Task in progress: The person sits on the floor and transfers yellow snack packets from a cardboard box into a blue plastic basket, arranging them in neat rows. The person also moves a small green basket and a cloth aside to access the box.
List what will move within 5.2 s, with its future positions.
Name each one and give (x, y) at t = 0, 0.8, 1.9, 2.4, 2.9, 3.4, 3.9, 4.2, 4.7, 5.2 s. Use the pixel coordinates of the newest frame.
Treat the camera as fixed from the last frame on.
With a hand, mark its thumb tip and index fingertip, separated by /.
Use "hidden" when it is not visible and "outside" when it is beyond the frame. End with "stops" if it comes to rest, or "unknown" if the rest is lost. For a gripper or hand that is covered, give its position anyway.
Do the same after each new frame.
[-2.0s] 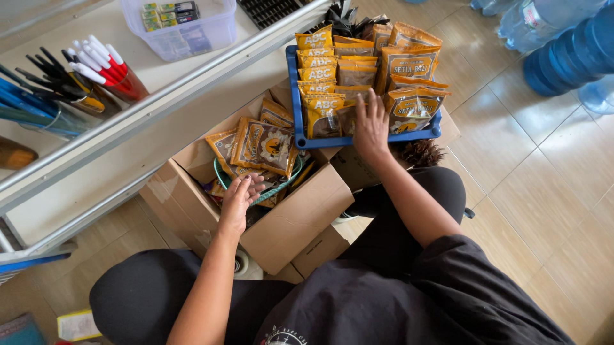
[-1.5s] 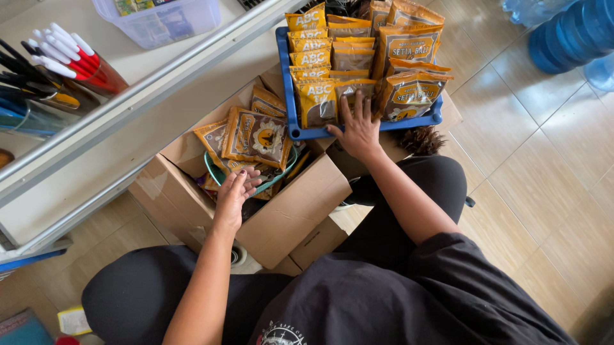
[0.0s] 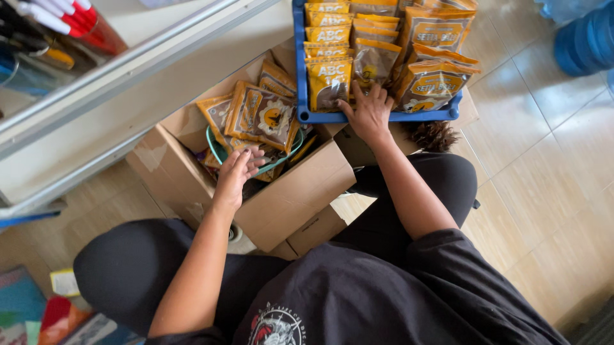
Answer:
large yellow and brown Setia Bali packet: (263, 116) (263, 116) (239, 135) (305, 140) (439, 75) (421, 92) (425, 89) (433, 94) (435, 94) (437, 97)
small brown sachet with yellow edges: (374, 65) (368, 82) stops
left hand: (246, 152)/(254, 149) (230, 153)/(239, 149) (246, 162)/(245, 149) (279, 182)/(275, 153) (386, 152)/(378, 126) (409, 118)/(392, 109) (400, 116)/(385, 113) (399, 114)/(387, 110) (396, 112)/(384, 112) (396, 110)/(383, 108)
right hand: (340, 103)/(356, 81) (280, 156)/(268, 137) (259, 184)/(275, 130) (331, 169)/(322, 140) (439, 108)/(454, 85) (424, 113)/(443, 87) (424, 111)/(446, 87) (430, 118)/(443, 100) (429, 114)/(439, 104) (434, 103)/(433, 92)

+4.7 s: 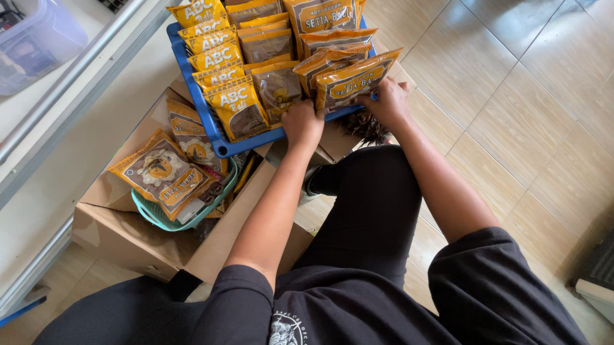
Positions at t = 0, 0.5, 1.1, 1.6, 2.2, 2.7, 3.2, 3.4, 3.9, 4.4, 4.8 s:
large yellow and brown Setia Bali packet: (325, 15) (325, 15) (325, 15) (325, 15) (325, 15) (318, 21) (338, 32) (333, 19) stops
left hand: (324, 110)/(313, 113) (325, 107)/(311, 107) (320, 109)/(308, 112) (324, 131)/(309, 117) (315, 132)/(307, 125) (319, 132)/(310, 122) (320, 134)/(309, 114) (321, 134)/(311, 115) (321, 129)/(311, 115) (279, 186)/(266, 163) (82, 238)/(83, 239)
right hand: (357, 102)/(364, 88) (361, 88)/(356, 76) (340, 99)/(385, 41) (301, 95)/(313, 41) (297, 91)/(309, 35) (288, 19)/outside (330, 32)/(346, 17) outside (296, 37)/(303, 9) (242, 168)/(224, 137) (202, 224)/(185, 209)

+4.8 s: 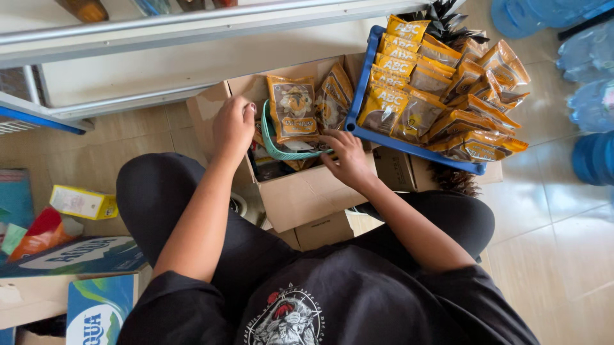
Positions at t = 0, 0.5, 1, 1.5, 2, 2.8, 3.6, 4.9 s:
large yellow and brown Setia Bali packet: (293, 108) (293, 108) (293, 94) (301, 112) (304, 117) (299, 124) (298, 125) (320, 139)
left hand: (254, 101)/(249, 103) (261, 118)/(254, 109) (266, 121)/(260, 114) (302, 143)/(290, 105) (289, 126)/(293, 120) (269, 115)/(284, 121) (269, 114)/(286, 114) (304, 167)/(309, 159)
right hand: (323, 156)/(323, 137) (279, 140)/(285, 124) (285, 117)/(290, 116) (333, 84)/(332, 87) (333, 113)/(344, 90) (315, 148)/(318, 127) (315, 150)/(317, 128) (345, 154)/(346, 130)

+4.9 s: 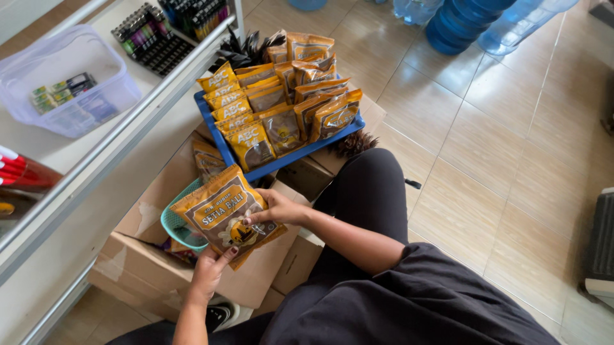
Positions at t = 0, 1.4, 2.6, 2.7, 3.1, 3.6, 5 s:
large yellow and brown Setia Bali packet: (228, 217) (223, 208) (229, 205) (234, 193) (314, 80) (330, 83) (326, 91)
large yellow and brown Setia Bali packet: (208, 160) (208, 160) (208, 160) (208, 160) (208, 160) (208, 160) (204, 183)
left hand: (234, 250)/(235, 239) (228, 240)/(223, 230) (227, 243)/(231, 229) (221, 243)/(232, 229) (216, 234)/(226, 228) (217, 234)/(225, 229) (170, 243)/(166, 241)
right hand: (246, 222)/(237, 198) (298, 120)/(313, 82) (252, 212)/(243, 194) (258, 201)/(250, 182) (335, 95)/(333, 80) (327, 94)/(341, 67) (210, 166)/(206, 158)

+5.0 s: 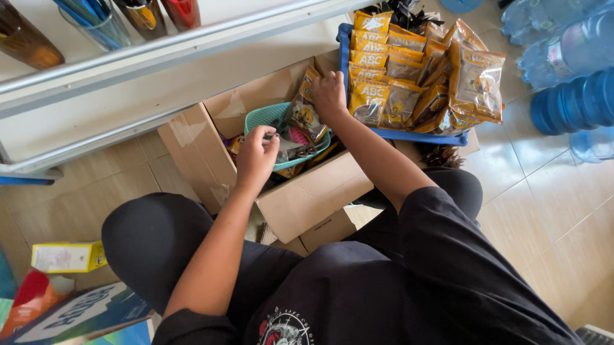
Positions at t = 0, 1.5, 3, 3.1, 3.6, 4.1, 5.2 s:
large yellow and brown Setia Bali packet: (308, 105) (235, 131) (245, 124) (258, 138) (318, 137) (480, 99) (354, 142)
black and white checkered cloth: hidden (318, 111) (279, 120) (290, 114) (322, 171) (280, 122) (280, 122)
left hand: (277, 137)/(273, 133) (210, 129)/(213, 124) (252, 126)/(258, 121) (259, 127)/(265, 123) (264, 136)/(268, 130) (304, 151)/(307, 147) (305, 145)/(300, 135)
right hand: (321, 93)/(322, 84) (334, 122)/(327, 104) (276, 127)/(272, 99) (296, 106)/(295, 83) (320, 154)/(322, 121) (391, 126)/(403, 99) (398, 102)/(398, 79)

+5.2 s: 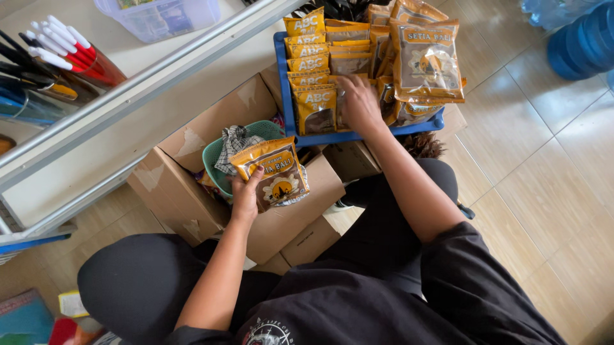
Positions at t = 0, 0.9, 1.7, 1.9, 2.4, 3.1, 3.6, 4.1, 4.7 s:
large yellow and brown Setia Bali packet: (428, 61) (428, 61) (428, 61) (428, 61) (422, 64) (353, 78) (355, 87) (354, 88) (361, 92)
small brown sachet with yellow edges: (347, 101) (350, 96) (309, 110) (316, 112) stops
right hand: (348, 101)/(342, 78) (361, 96)/(361, 86) (320, 100)/(309, 80) (352, 83)/(355, 56) (427, 70)/(451, 74) (361, 84)/(370, 83) (352, 98)/(356, 70) (324, 104)/(343, 73) (290, 180)/(296, 156)

